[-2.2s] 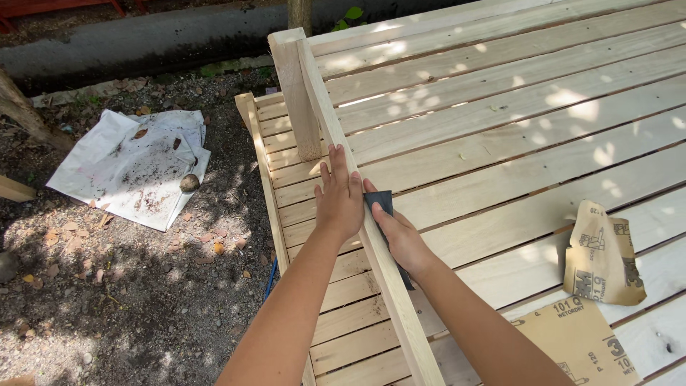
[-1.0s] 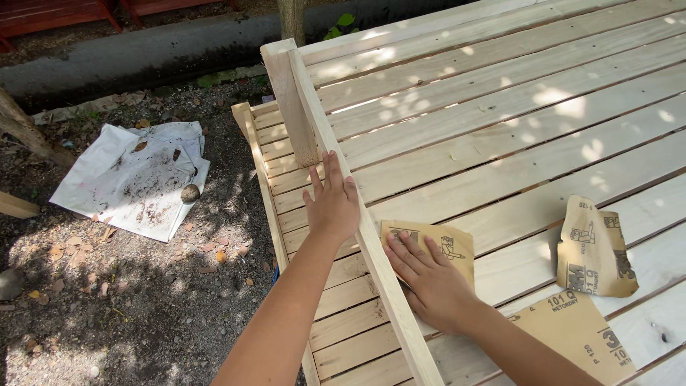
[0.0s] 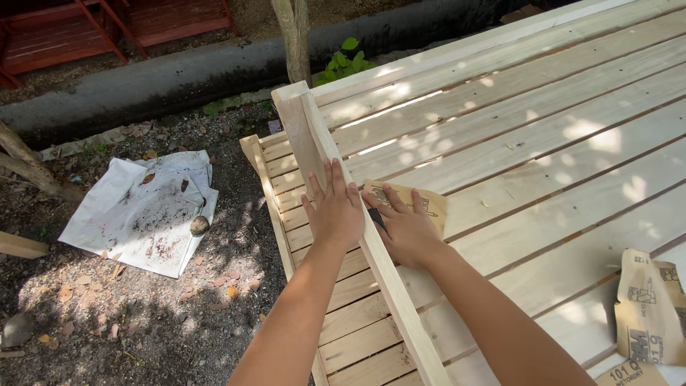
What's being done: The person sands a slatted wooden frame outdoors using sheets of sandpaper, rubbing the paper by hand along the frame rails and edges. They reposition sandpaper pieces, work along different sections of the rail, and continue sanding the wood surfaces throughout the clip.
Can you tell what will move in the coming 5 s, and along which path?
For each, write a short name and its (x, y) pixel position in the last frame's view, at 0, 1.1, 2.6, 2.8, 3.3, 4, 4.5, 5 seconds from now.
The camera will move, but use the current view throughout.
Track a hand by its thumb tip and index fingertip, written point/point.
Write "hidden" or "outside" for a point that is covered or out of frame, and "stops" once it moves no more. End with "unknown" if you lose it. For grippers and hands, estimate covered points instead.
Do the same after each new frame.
tan and black sandpaper sheet: (408, 209) (375, 148) (381, 159) (375, 163) (380, 155) (389, 162) (370, 149) (377, 170)
left hand: (351, 186)/(333, 161) (339, 158)/(323, 137) (339, 161)/(320, 139) (338, 160)/(320, 137) (342, 162)/(327, 132) (347, 158)/(353, 139) (341, 153)/(331, 136) (329, 155)/(320, 140)
right hand: (375, 227)/(364, 204) (339, 161)/(334, 131) (351, 159)/(352, 153) (367, 199)/(356, 187) (376, 178)/(386, 179) (376, 195)/(365, 172) (343, 165)/(336, 145) (351, 189)/(341, 173)

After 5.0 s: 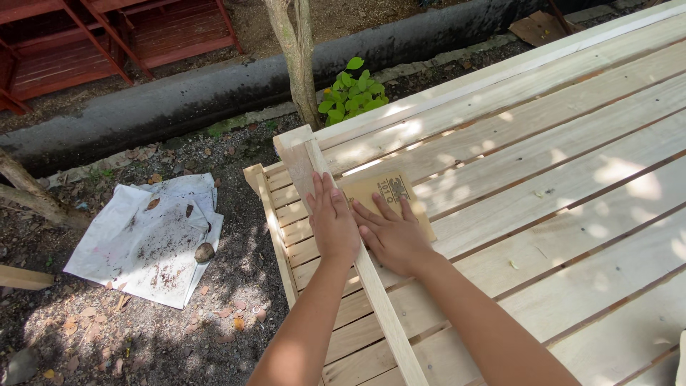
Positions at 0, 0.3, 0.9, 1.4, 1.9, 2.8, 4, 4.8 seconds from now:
tan and black sandpaper sheet: (388, 206) (404, 233) (400, 228) (403, 235) (410, 235) (398, 225) (429, 237) (414, 231)
right hand: (361, 228)/(349, 209) (377, 263)/(363, 242) (375, 258)/(361, 237) (396, 300)/(382, 241) (397, 274)/(383, 258) (381, 270)/(369, 244) (400, 273)/(396, 233) (385, 261)/(379, 229)

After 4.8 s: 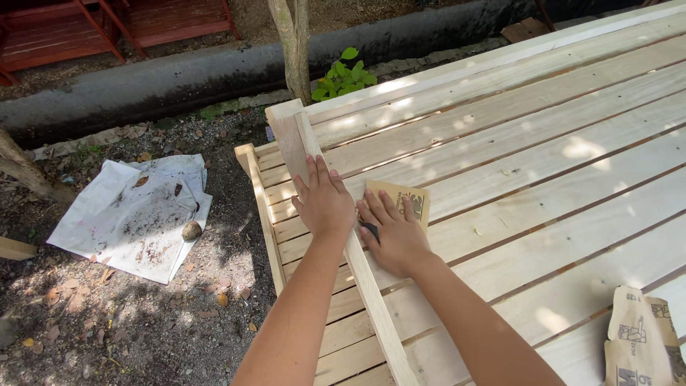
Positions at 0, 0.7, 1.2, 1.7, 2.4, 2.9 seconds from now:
tan and black sandpaper sheet: (397, 209) (398, 242) (352, 153) (350, 147) (349, 143) (348, 140)
left hand: (331, 172)/(317, 156) (334, 175)/(319, 157) (323, 157)/(310, 140) (319, 149)/(305, 133) (315, 143)/(303, 129) (314, 144)/(302, 129)
right hand: (368, 236)/(364, 207) (378, 272)/(366, 244) (331, 187)/(320, 159) (331, 182)/(323, 157) (333, 183)/(319, 155) (329, 177)/(320, 150)

